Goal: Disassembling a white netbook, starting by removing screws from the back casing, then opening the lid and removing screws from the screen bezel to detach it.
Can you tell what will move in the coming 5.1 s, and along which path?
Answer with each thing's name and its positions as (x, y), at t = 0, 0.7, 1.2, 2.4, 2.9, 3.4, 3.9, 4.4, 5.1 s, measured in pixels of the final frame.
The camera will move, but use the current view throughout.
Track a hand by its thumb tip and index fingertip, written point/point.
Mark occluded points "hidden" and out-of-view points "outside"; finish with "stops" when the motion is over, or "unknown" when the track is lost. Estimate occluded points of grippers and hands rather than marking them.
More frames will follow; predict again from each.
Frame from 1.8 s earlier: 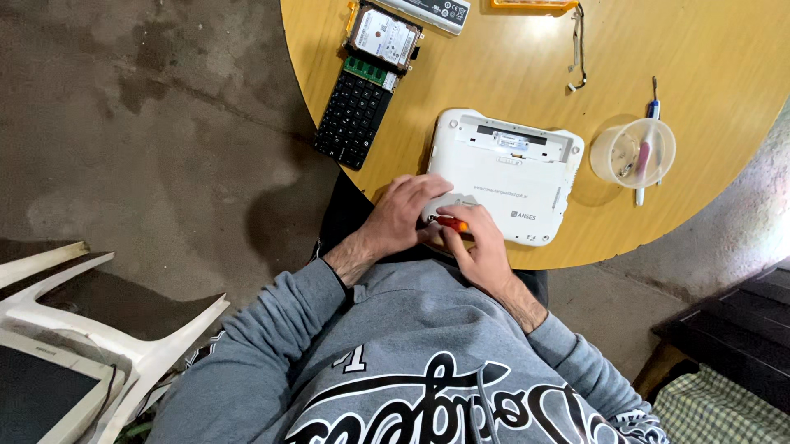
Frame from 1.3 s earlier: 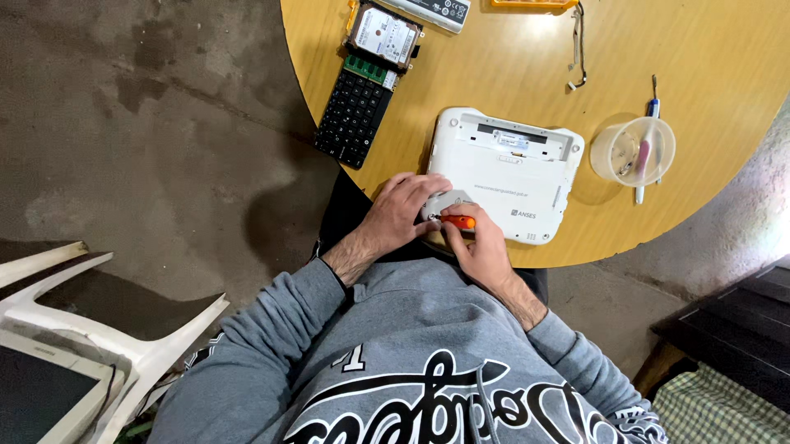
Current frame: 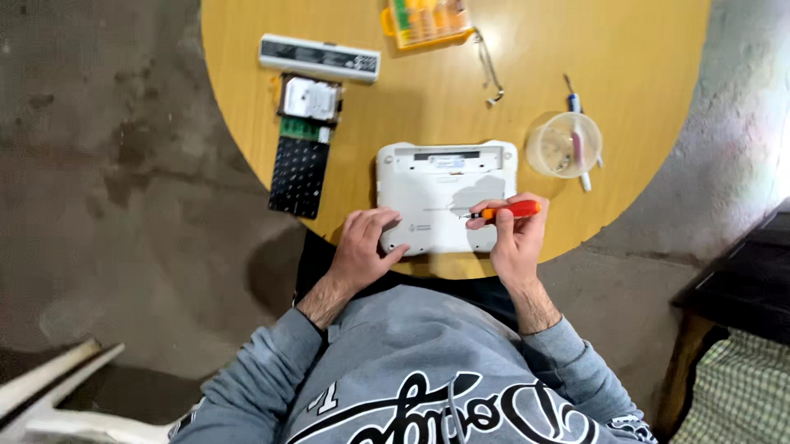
red-orange screwdriver: (506, 211) (620, 147) (596, 196) (549, 259) (546, 257) (539, 255) (551, 255) (549, 245) (546, 245)
left hand: (406, 246)/(398, 214) (418, 235)/(416, 217) (378, 215)/(370, 194) (374, 230)/(366, 200) (376, 229)/(364, 200) (383, 231)/(369, 199) (379, 228)/(367, 195) (395, 230)/(378, 193) (382, 223)/(370, 193)
right hand: (506, 211)/(510, 203) (588, 148)/(604, 147) (565, 193)/(568, 192) (491, 264)/(527, 272) (496, 259)/(527, 271) (494, 257)/(523, 267) (496, 260)/(530, 268) (502, 251)/(531, 258) (495, 251)/(526, 258)

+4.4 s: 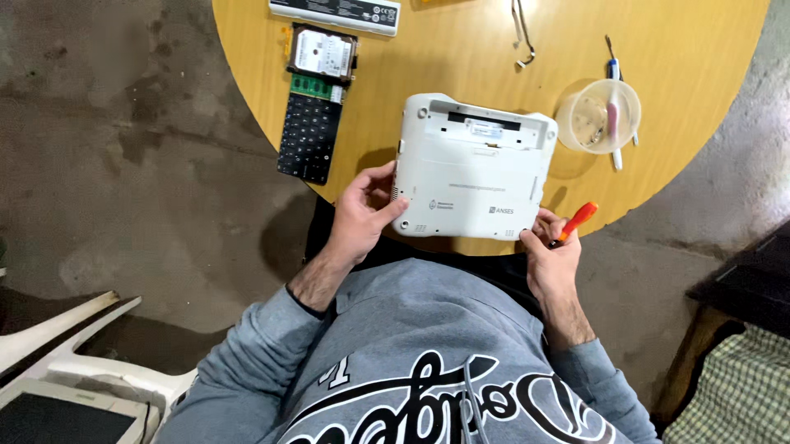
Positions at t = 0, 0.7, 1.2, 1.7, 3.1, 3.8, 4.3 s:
white netbook: (473, 169) (462, 173) (462, 173) (461, 176) (465, 199) (456, 196) (474, 197)
red-orange screwdriver: (573, 224) (570, 223) (564, 221) (553, 193) (562, 206) (547, 198) (564, 201)
left hand: (407, 205)/(391, 165) (394, 198)/(381, 166) (390, 199)/(381, 170) (396, 189)/(377, 167) (421, 254)/(447, 207) (434, 258)/(486, 182) (455, 259)/(511, 167)
right hand: (521, 230)/(552, 237) (513, 229)/(548, 237) (515, 229)/(547, 238) (511, 212)/(541, 213) (539, 215)/(538, 221) (526, 203)/(526, 210) (543, 211)/(546, 212)

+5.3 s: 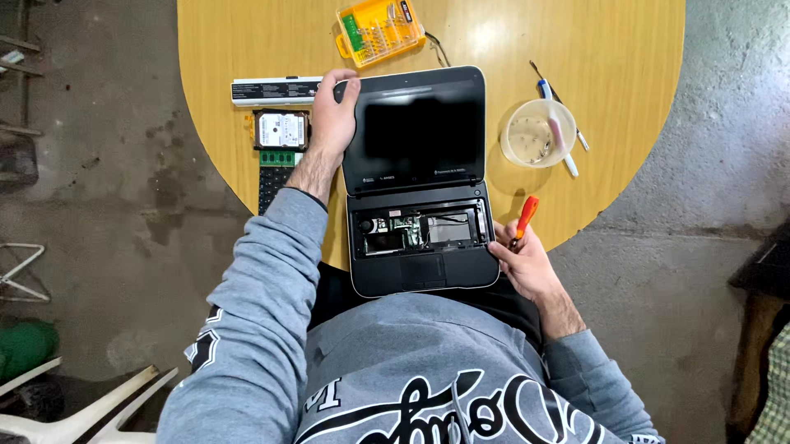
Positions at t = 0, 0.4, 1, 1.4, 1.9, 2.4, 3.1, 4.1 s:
white netbook: (417, 191) (415, 192) (408, 239) (405, 259) (410, 258) (408, 257) (411, 267) (408, 266)
red-orange screwdriver: (525, 221) (525, 229) (521, 283) (523, 302) (534, 325) (527, 326) (523, 245) (544, 161)
left hand: (354, 79)/(357, 77) (333, 109)/(326, 85) (348, 157)/(344, 130) (361, 181)/(356, 161) (348, 190)/(345, 166) (373, 187)/(383, 167) (408, 188)/(414, 172) (442, 190)/(442, 171)
right hand: (490, 246)/(510, 237) (488, 248)/(512, 245) (485, 344)/(513, 309) (483, 348)/(518, 321) (485, 326)/(529, 326) (484, 316)/(522, 325) (507, 252)/(508, 279) (534, 158)/(524, 173)

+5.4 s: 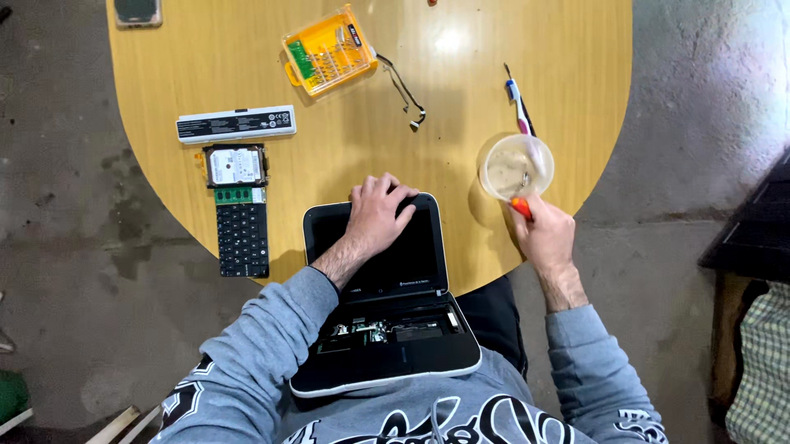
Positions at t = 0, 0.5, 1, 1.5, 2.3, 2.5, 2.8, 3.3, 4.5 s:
red-orange screwdriver: (521, 206) (518, 234) (459, 184) (460, 186) (454, 172) (451, 164) (444, 186) (450, 162) (454, 166)
clear plastic tub of screws: (516, 168) (536, 177) stops
left hand: (412, 210)/(412, 197) (416, 207)/(413, 197) (415, 208)/(411, 198) (414, 207)/(411, 198) (417, 211)/(415, 196) (416, 211)/(414, 196) (416, 211)/(416, 195) (417, 213)/(416, 197) (378, 212)/(379, 190)
right hand: (514, 205)/(519, 207) (505, 231)/(497, 226) (440, 187)/(465, 172) (440, 187)/(464, 175) (423, 195)/(441, 173) (429, 184)/(446, 149) (433, 188)/(442, 177) (419, 168)/(438, 156) (439, 165)/(453, 148)

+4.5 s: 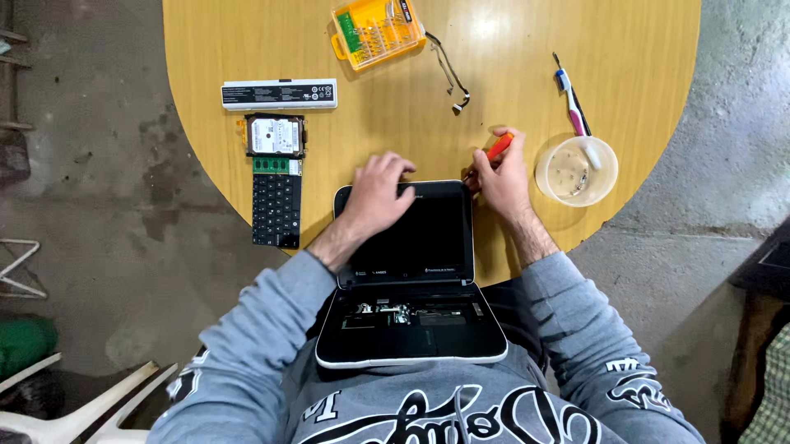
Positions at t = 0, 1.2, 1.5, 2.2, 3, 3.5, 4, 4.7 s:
red-orange screwdriver: (492, 153) (367, 151) (370, 152) (365, 176) (368, 166) (367, 169) (372, 159) (379, 146)
left hand: (409, 194)/(413, 172) (346, 202)/(337, 177) (346, 201)/(338, 180) stops
right hand: (477, 151)/(494, 134) (357, 173)/(362, 129) (357, 172)/(365, 133) (363, 186)/(366, 170) (363, 180)/(368, 155) (364, 181)/(364, 158) (359, 194)/(356, 191) (364, 155)/(378, 137)

